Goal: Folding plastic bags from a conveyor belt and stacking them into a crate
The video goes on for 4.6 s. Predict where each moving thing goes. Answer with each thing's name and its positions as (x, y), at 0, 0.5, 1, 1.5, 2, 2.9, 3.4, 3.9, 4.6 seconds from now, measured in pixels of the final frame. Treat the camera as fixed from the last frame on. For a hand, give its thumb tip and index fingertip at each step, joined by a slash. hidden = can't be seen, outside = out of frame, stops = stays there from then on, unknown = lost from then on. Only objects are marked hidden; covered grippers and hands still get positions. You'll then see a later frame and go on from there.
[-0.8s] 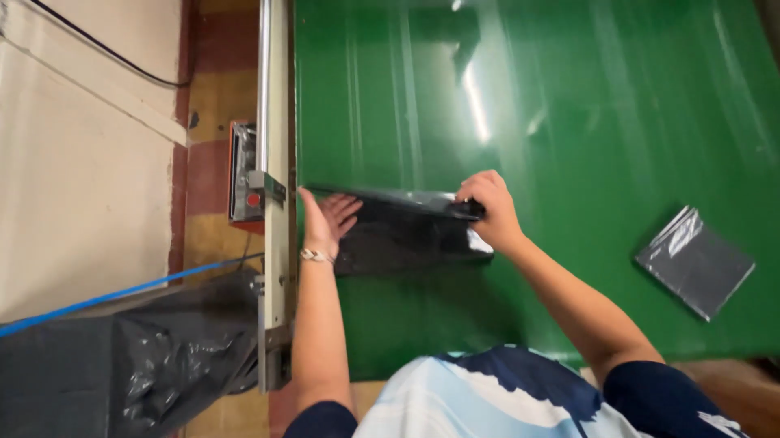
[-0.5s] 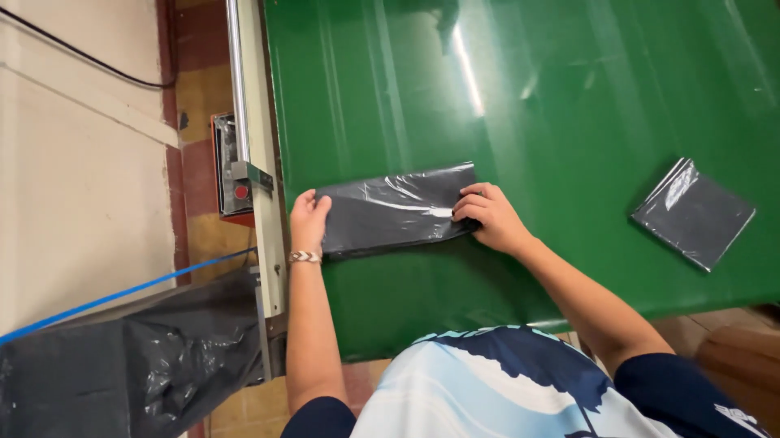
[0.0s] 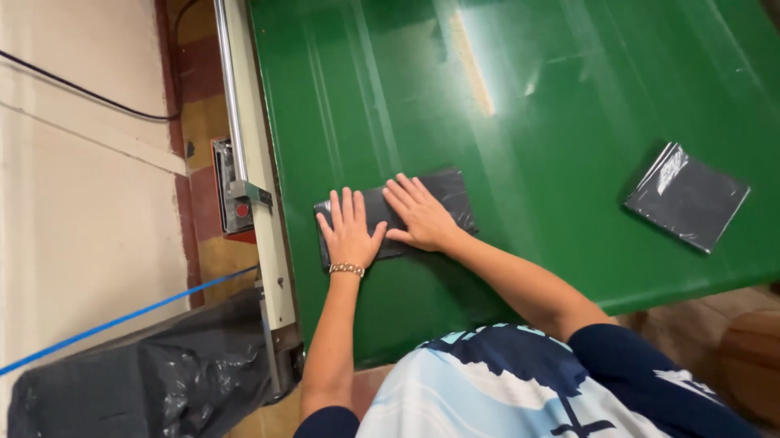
black plastic bag: (396, 219) (398, 216) (431, 230) (438, 221) (451, 231) (698, 189) (709, 202) (700, 352) (728, 415)
left hand: (384, 227)/(359, 195) (357, 262)/(349, 265) (383, 218)/(404, 245) (410, 210)/(395, 210) (420, 216)/(415, 212) (663, 169)/(668, 149) (686, 173)/(679, 161) (713, 323)/(714, 313) (703, 416)/(678, 379)
right hand: (383, 237)/(383, 191) (391, 271)/(370, 237) (435, 268)/(428, 271) (459, 247)/(452, 235) (478, 256)/(474, 241) (722, 200)/(762, 176) (729, 207)/outside (696, 326)/(686, 305) (765, 419)/(747, 408)

